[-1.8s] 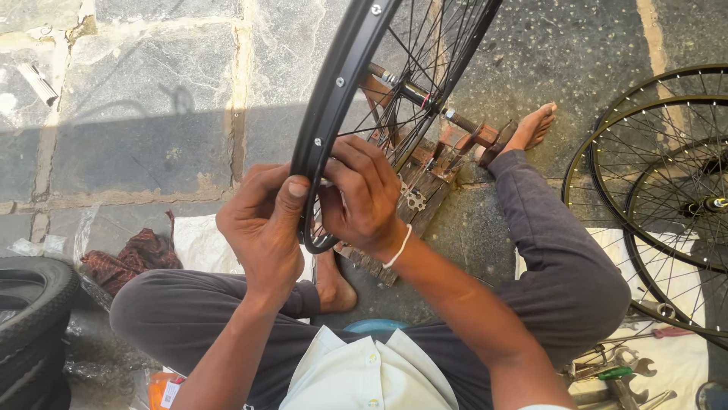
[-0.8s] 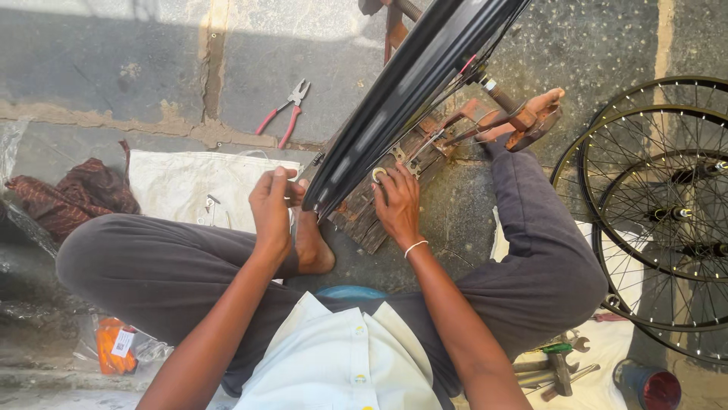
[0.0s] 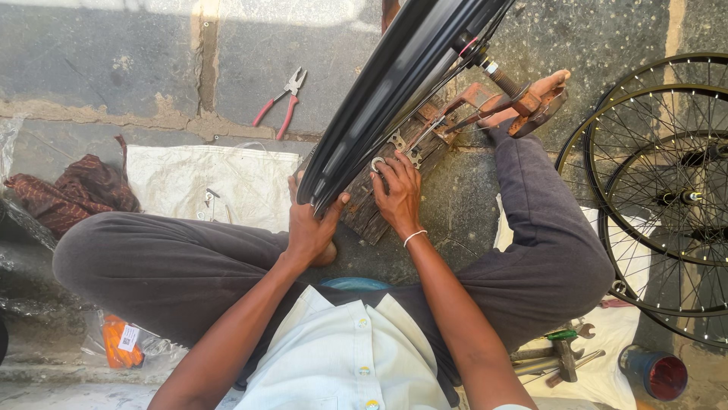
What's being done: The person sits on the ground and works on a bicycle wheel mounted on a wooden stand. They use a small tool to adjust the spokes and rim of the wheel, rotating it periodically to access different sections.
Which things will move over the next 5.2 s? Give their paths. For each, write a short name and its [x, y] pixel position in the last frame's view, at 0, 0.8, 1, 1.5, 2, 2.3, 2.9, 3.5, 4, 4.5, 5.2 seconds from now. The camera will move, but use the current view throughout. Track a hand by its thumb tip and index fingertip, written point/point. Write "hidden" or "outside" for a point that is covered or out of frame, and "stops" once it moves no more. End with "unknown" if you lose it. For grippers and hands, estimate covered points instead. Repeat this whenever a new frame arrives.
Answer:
black spoked bicycle wheel: [404, 80] [420, 72] [429, 63] [400, 80] [405, 73] [410, 58] [481, 55] [476, 48] [496, 53] [416, 79] [406, 87]
small round metal spoke wrench: [378, 165] [378, 166] [378, 165] [376, 167] [367, 174] [334, 186] [373, 145] [384, 111] [394, 103] [415, 181] [382, 173]
left hand: [348, 197]/[341, 187] [350, 150]/[298, 87] [413, 111]/[371, 26] [335, 207]/[328, 191] [302, 217]/[295, 189] [304, 195]/[309, 189] [329, 141]/[341, 133] [354, 112]/[344, 102] [395, 72]/[366, 8] [266, 186]/[284, 190] [336, 199]/[339, 196]
right hand: [374, 175]/[378, 164] [374, 176]/[377, 166] [374, 176]/[378, 165] [373, 177]/[377, 166] [362, 188]/[368, 172] [335, 190]/[333, 164] [359, 166]/[376, 115] [380, 146]/[362, 80] [368, 105]/[406, 29] [407, 191]/[412, 184] [377, 183]/[381, 172]

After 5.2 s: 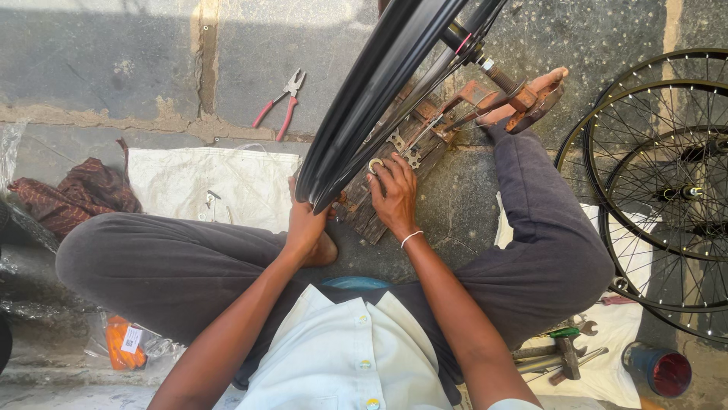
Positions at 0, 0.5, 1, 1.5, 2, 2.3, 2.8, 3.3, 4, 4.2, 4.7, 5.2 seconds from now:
black spoked bicycle wheel: [398, 80] [399, 82] [400, 81] [398, 80] [412, 81] [417, 80] [398, 81] [410, 76] [460, 55] [474, 44] [480, 60] [415, 69]
small round metal spoke wrench: [375, 166] [376, 168] [375, 168] [375, 169] [374, 168] [374, 169] [375, 169] [339, 184] [376, 140] [387, 138] [408, 148] [418, 153]
left hand: [330, 193]/[333, 191] [334, 199]/[334, 197] [345, 202]/[338, 191] [341, 199]/[335, 192] [371, 132]/[331, 80] [373, 160]/[340, 121] [345, 196]/[334, 179] [326, 216]/[311, 177] [363, 177]/[331, 102] [372, 174]/[348, 101] [474, 101]/outside [283, 189]/[308, 159]
right hand: [371, 176]/[375, 166] [371, 177]/[375, 166] [371, 177]/[375, 166] [371, 177]/[375, 167] [370, 177]/[374, 167] [371, 179]/[375, 168] [370, 178]/[374, 167] [347, 199]/[345, 182] [338, 140]/[378, 110] [362, 145]/[394, 109] [454, 82]/[463, 39] [410, 164]/[418, 153]

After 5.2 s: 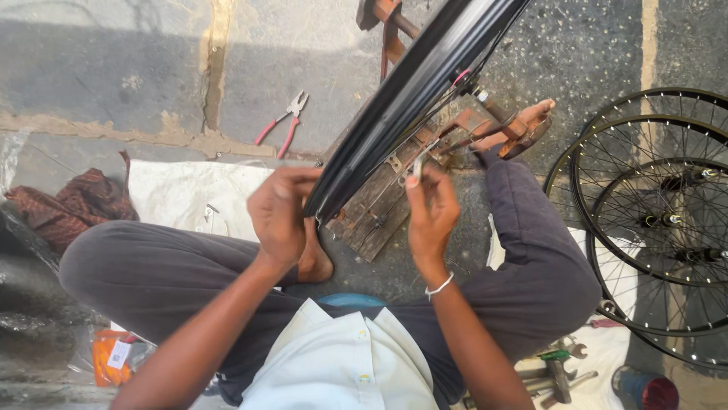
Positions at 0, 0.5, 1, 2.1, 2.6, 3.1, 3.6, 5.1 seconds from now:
black spoked bicycle wheel: [415, 91] [406, 106] [401, 109] [415, 99] [414, 101] [402, 104] [423, 85] [471, 72]
small round metal spoke wrench: [416, 170] [379, 182] [380, 181] [380, 182] [378, 183] [378, 184] [345, 207] [490, 113]
left hand: [291, 195]/[314, 170] [304, 198]/[316, 208] [330, 217]/[324, 206] [349, 187]/[323, 147] [355, 192]/[342, 168] [341, 216]/[337, 203] [336, 221]/[311, 172] [408, 154]/[389, 79]
right hand: [408, 180]/[416, 169] [375, 191]/[378, 181] [377, 191]/[380, 181] [376, 193]/[379, 183] [375, 193]/[378, 183] [375, 194]/[378, 185] [350, 202]/[344, 182] [476, 138]/[488, 121]

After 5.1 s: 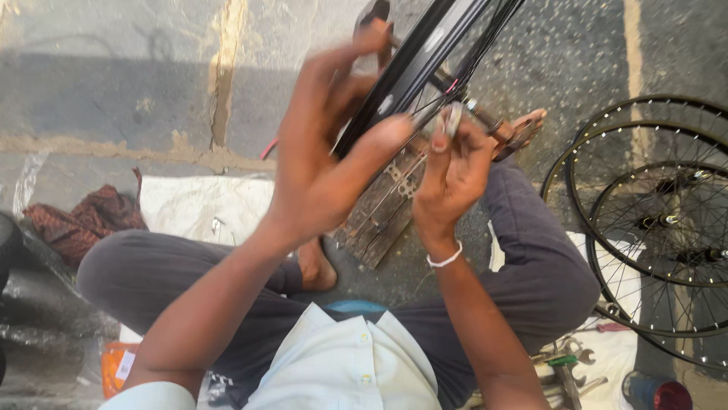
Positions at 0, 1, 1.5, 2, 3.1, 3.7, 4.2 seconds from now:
black spoked bicycle wheel: [423, 80] [380, 115] [379, 115] [380, 115] [379, 112] [398, 85] [433, 76]
small round metal spoke wrench: [452, 118] [362, 191] [362, 192] [362, 193] [364, 193] [332, 205] hidden
left hand: [375, 156]/[353, 90] [315, 219]/[294, 205] [331, 221]/[315, 199] [331, 219]/[322, 208] [334, 215]/[326, 203] [327, 216]/[302, 174] [360, 172]/[337, 123]
right hand: [440, 141]/[452, 126] [360, 200]/[363, 191] [360, 200]/[364, 191] [360, 201]/[363, 193] [360, 201]/[363, 191] [338, 200]/[332, 177] [338, 139]/[360, 116]

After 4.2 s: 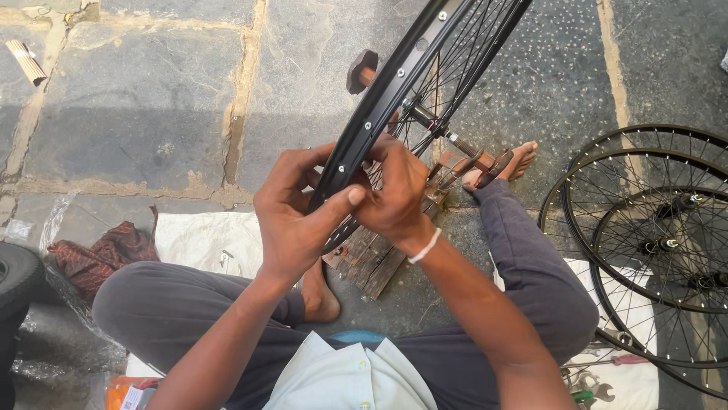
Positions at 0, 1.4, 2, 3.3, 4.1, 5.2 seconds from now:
black spoked bicycle wheel: [419, 108] [386, 145] [384, 151] [378, 125] [384, 145] [428, 115]
small round metal spoke wrench: hidden [373, 215] [373, 213] hidden [374, 216] [380, 162]
left hand: [357, 192]/[337, 150] [295, 220]/[313, 228] [331, 239]/[311, 224] [370, 147]/[346, 104] [350, 233]/[344, 220] [367, 195]/[335, 142]
right hand: [338, 164]/[357, 143] [370, 222]/[373, 214] [369, 221]/[372, 212] [372, 224]/[376, 214] [370, 224]/[373, 216] [372, 172]/[383, 149]

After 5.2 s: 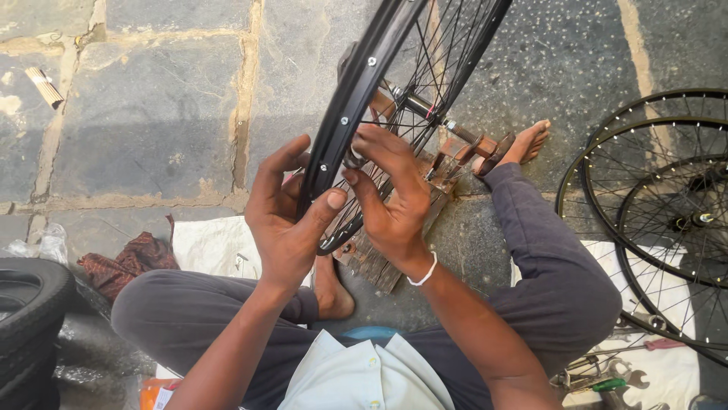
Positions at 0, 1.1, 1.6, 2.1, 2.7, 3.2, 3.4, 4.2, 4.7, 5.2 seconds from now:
black spoked bicycle wheel: [400, 102] [399, 107] [396, 125] [394, 130] [388, 137] [385, 138] [384, 139] [386, 135] [354, 125] [381, 133]
small round metal spoke wrench: [354, 157] [349, 155] [422, 196] [383, 206] stops
left hand: [339, 193]/[304, 139] [349, 179]/[334, 124] [289, 213]/[298, 215] [315, 227]/[324, 230] [329, 233]/[333, 226] [336, 232]/[341, 235] [341, 238]/[335, 230] [348, 234]/[338, 222] [346, 155]/[305, 116] [338, 241]/[333, 227]
right hand: [346, 168]/[355, 143] [334, 163]/[353, 139] [417, 202]/[422, 194] [379, 215]/[382, 206] stops

